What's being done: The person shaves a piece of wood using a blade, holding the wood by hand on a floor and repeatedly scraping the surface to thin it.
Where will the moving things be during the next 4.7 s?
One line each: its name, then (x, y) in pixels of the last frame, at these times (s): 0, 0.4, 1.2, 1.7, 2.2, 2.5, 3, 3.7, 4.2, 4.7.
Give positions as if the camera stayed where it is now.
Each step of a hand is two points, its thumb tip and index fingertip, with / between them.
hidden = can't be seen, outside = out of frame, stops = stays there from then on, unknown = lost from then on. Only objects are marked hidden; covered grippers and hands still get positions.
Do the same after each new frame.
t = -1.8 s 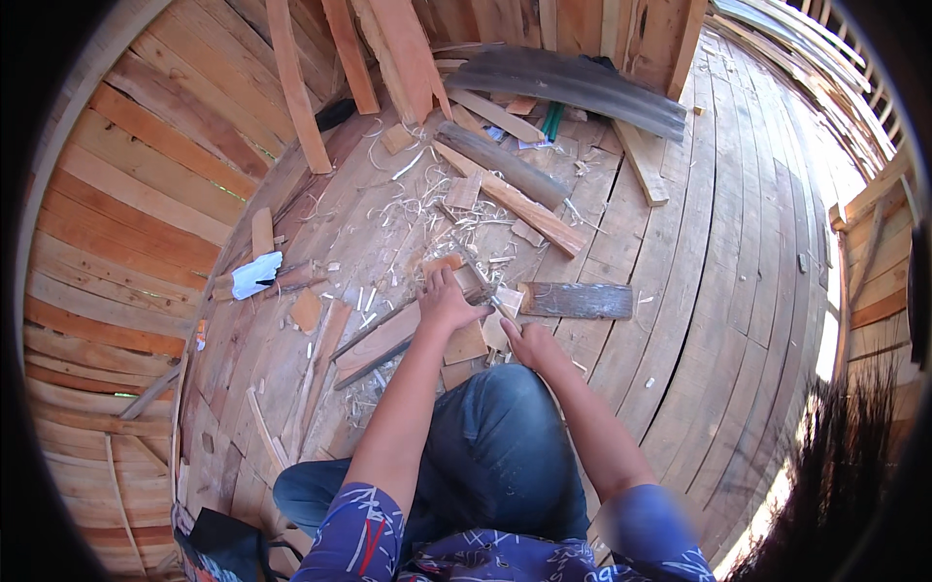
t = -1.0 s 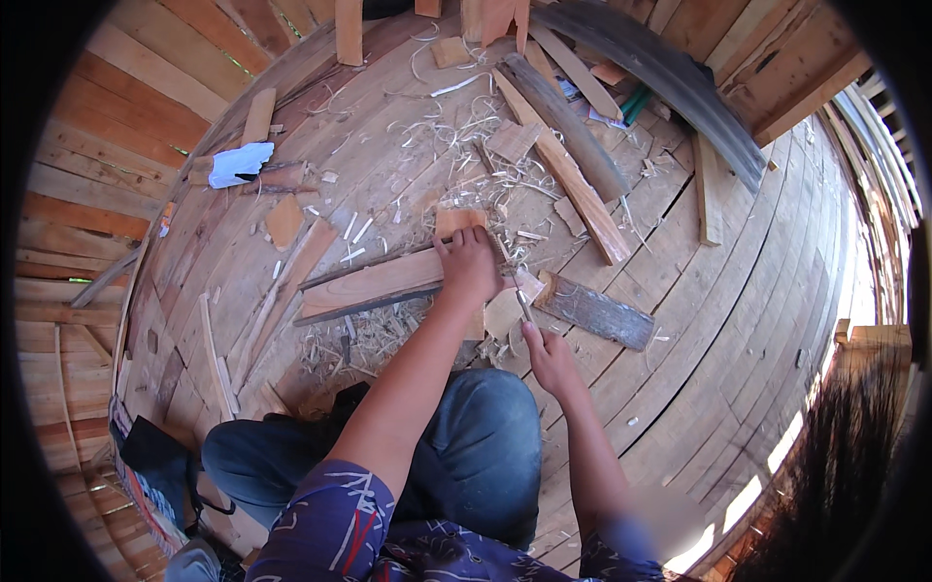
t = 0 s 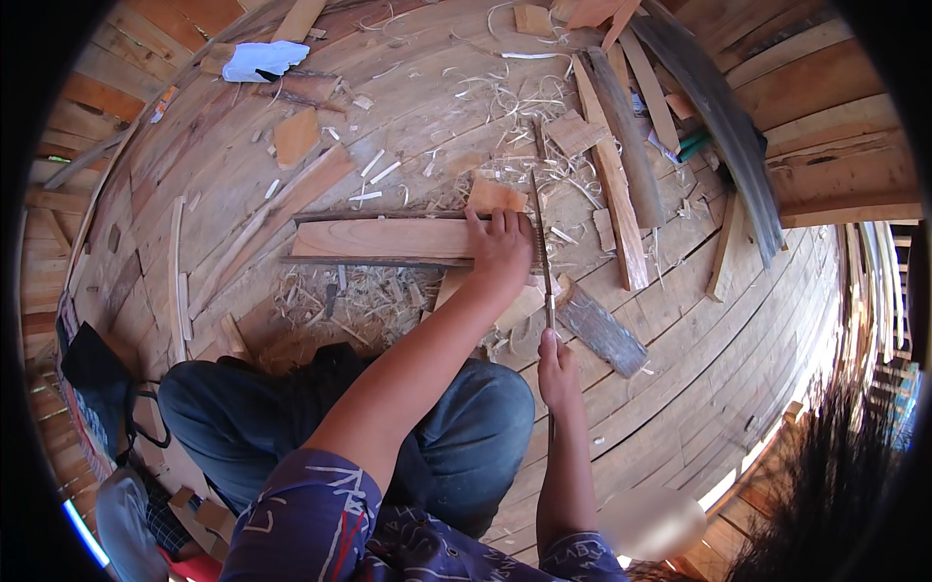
hand saw with long wooden handle: (548, 284) (547, 283) (553, 321) (551, 308) (550, 277) (557, 347) (559, 332) (556, 336) (557, 337) (551, 321)
left hand: (527, 274)/(517, 219) (522, 241)/(515, 216) (522, 267)/(513, 214) stops
right hand: (546, 328)/(542, 357) (547, 328)/(541, 358) (554, 368)/(547, 397) (549, 350)/(544, 380) (551, 314)/(546, 347) (558, 389)/(553, 418) (558, 372)/(552, 402) (555, 377)/(550, 408) (557, 379)/(551, 409) (552, 361)/(549, 395)

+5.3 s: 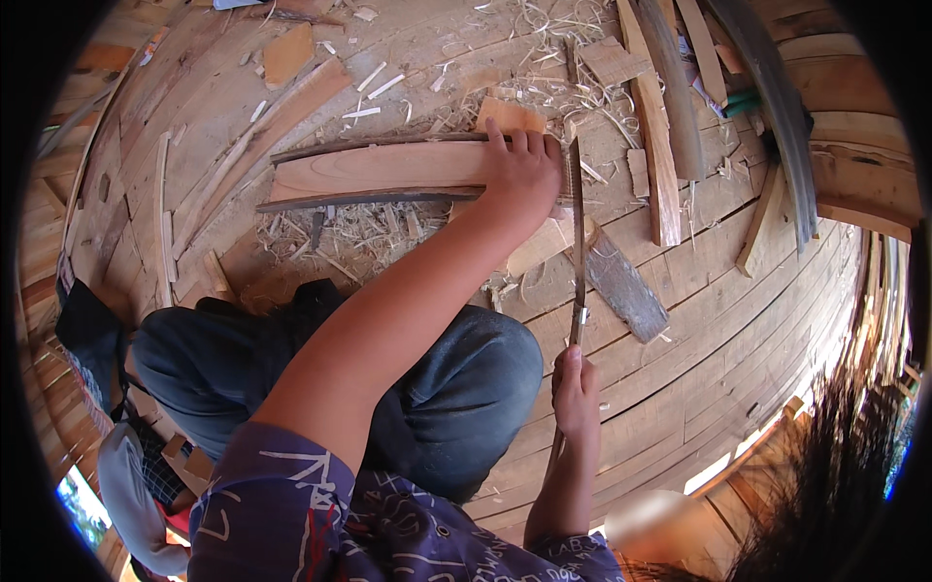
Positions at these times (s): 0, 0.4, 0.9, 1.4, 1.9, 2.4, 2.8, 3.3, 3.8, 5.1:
hand saw with long wooden handle: (580, 295) (574, 272) (579, 261) (579, 252) (594, 354) (569, 372) (568, 370) (583, 348) (245, 316) (254, 340)
small thin rectangular wood piece: hidden hidden hidden (553, 179) (559, 197) (566, 217) (571, 233) (268, 250) (184, 245) (166, 285)
left hand: (553, 206)/(539, 143) (551, 207)/(537, 145) (552, 211)/(545, 140) (542, 206)/(533, 159) (538, 216)/(525, 183) (524, 239)/(531, 225) (554, 250)/(554, 239) (272, 273)/(257, 239) (189, 256)/(182, 241) (183, 296)/(162, 315)
right hand: (574, 339)/(557, 373) (571, 320)/(558, 355) (569, 305)/(560, 345) (570, 303)/(554, 342) (569, 403)/(552, 428) (530, 410)/(518, 418) (527, 404)/(524, 402) (552, 403)/(544, 407) (303, 442)/(311, 408) (314, 452)/(317, 422)

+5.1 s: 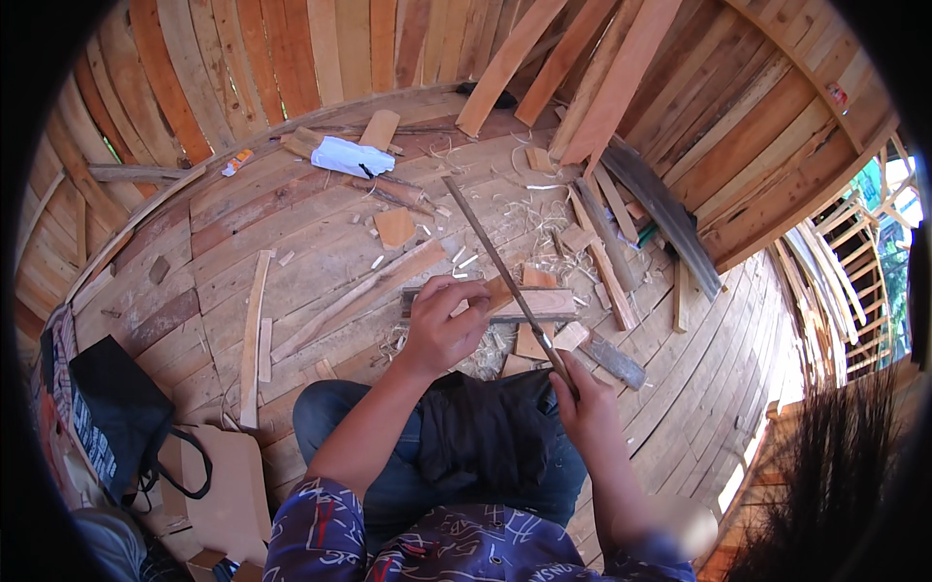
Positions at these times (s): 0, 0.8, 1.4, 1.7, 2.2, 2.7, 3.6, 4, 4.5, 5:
hand saw with long wooden handle: (533, 323) (565, 359) (558, 363) (554, 367) (550, 365) (562, 357) (593, 351) (598, 346) (587, 342) (587, 351)
small thin rectangular wood piece: (488, 298) (511, 325) (510, 329) (506, 332) (501, 323) (503, 327) (549, 296) (562, 304) stops
left hand: (481, 311)/(480, 312) (499, 339)/(487, 354) (508, 339)/(495, 337) (507, 339)/(499, 331) (499, 331)/(487, 318) (502, 328)/(490, 313) (554, 298)/(545, 289) (560, 303)/(557, 290) (567, 308)/(558, 291) (570, 307)/(560, 290)
right hand: (556, 376)/(562, 352) (577, 388)/(554, 378) (567, 391)/(551, 385) (564, 392)/(547, 387) (564, 389)/(542, 389) (573, 386)/(556, 394) (603, 373)/(602, 379) (594, 369)/(602, 366) (585, 365)/(589, 356) (585, 372)/(590, 363)

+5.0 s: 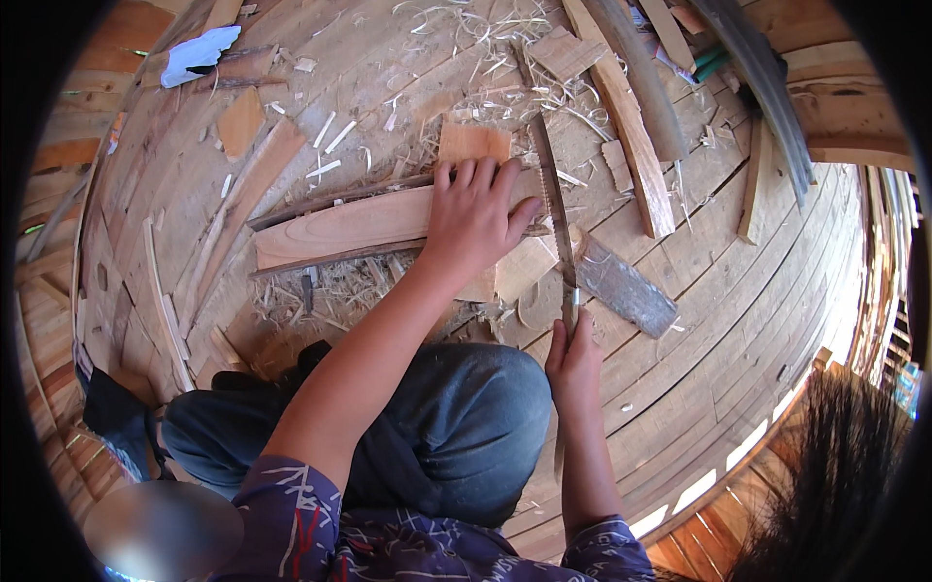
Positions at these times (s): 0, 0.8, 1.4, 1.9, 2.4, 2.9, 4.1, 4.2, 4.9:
hand saw with long wooden handle: (569, 279) (570, 271) (572, 267) (575, 259) (582, 277) (584, 263) (577, 228) stops
small thin rectangular wood piece: (526, 191) (527, 191) (527, 191) (530, 189) (529, 179) (529, 175) (533, 173) (533, 173) (541, 180)
right hand: (557, 323)/(571, 303) (559, 314)/(572, 294) (561, 310)/(573, 293) (562, 299)/(569, 286) (567, 315)/(576, 302) (573, 302)/(579, 293) (566, 278)/(578, 265) (566, 278)/(579, 265) (573, 280)/(584, 267)

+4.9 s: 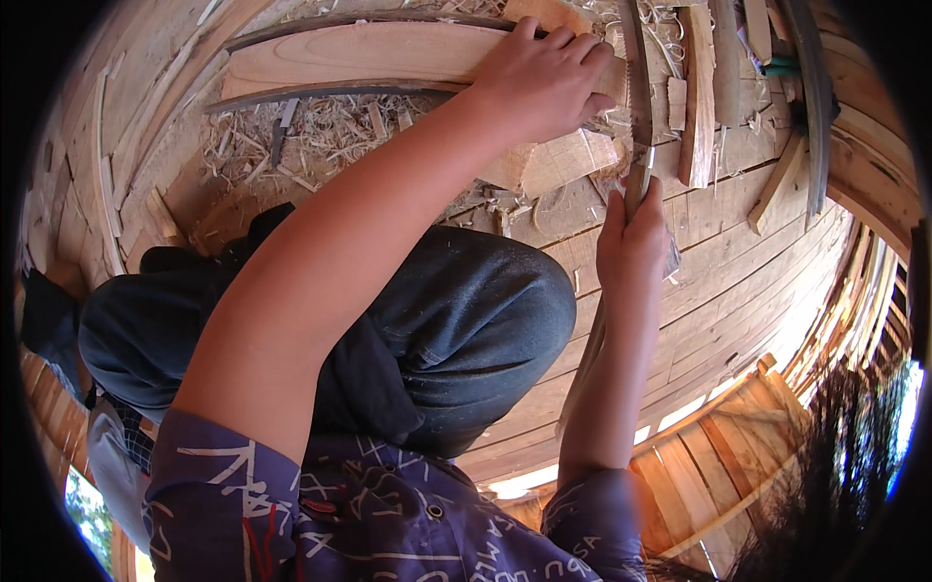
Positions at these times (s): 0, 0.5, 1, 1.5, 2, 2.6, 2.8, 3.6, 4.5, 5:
hand saw with long wooden handle: (642, 143) (635, 134) (642, 136) (677, 228) (614, 172) (609, 153) (612, 166) (607, 151) (618, 133) (619, 127)
small thin rectangular wood piece: (612, 80) (609, 75) (611, 86) (592, 75) (589, 76) (589, 72) (594, 82) (588, 73) stops
left hand: (606, 96)/(596, 48) (613, 90)/(592, 38) (606, 90)/(590, 35) (596, 90)/(588, 29) (579, 132)/(580, 40) (572, 124)/(572, 43) (571, 121)/(573, 47) (570, 104)/(579, 41) (582, 90)/(578, 42) (584, 89)/(582, 41)
right hand: (619, 195)/(633, 186) (611, 186)/(622, 173) (613, 186)/(629, 171) (631, 258)/(641, 249) (589, 213)/(602, 201) (588, 205)/(601, 186) (588, 217)/(602, 200) (587, 197)/(600, 186) (598, 184)/(607, 173) (598, 184)/(611, 167)

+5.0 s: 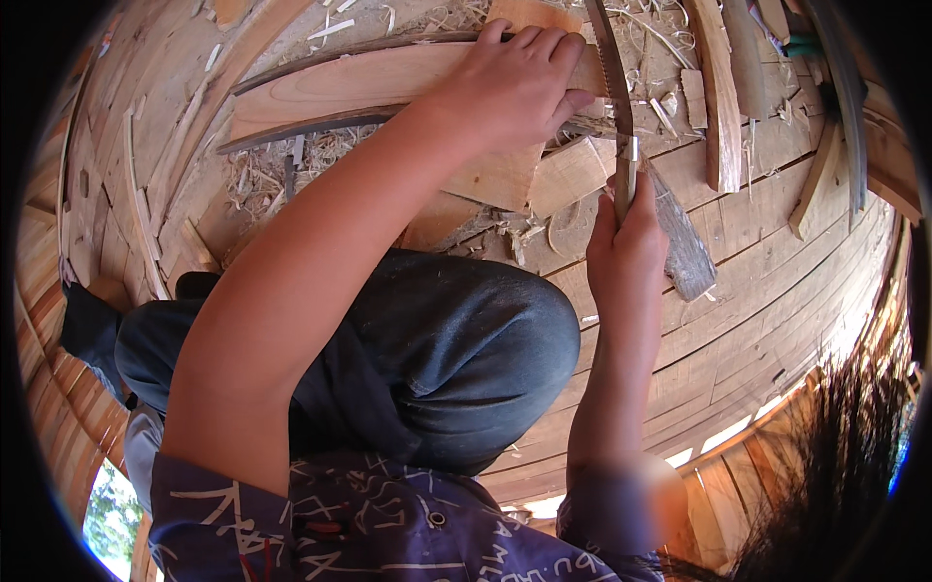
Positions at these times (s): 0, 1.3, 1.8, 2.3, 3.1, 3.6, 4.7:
hand saw with long wooden handle: (626, 134) (639, 173) (530, 371) (326, 461) (268, 358) (384, 213) (609, 137)
small thin rectangular wood piece: (587, 71) (602, 92) (344, 296) (157, 395) (178, 265) (258, 127) (548, 68)
left hand: (584, 96)/(574, 42) (584, 124)/(575, 48) (326, 378)/(301, 230) (163, 424)/(193, 387) (310, 455)/(330, 418) (412, 331)/(450, 310) (168, 366)/(143, 344)
right hand: (609, 199)/(622, 179) (617, 233)/(629, 220) (474, 416)/(493, 404) (331, 476)/(358, 471) (333, 415)/(341, 417) (491, 397)/(515, 379) (617, 266)/(629, 264)

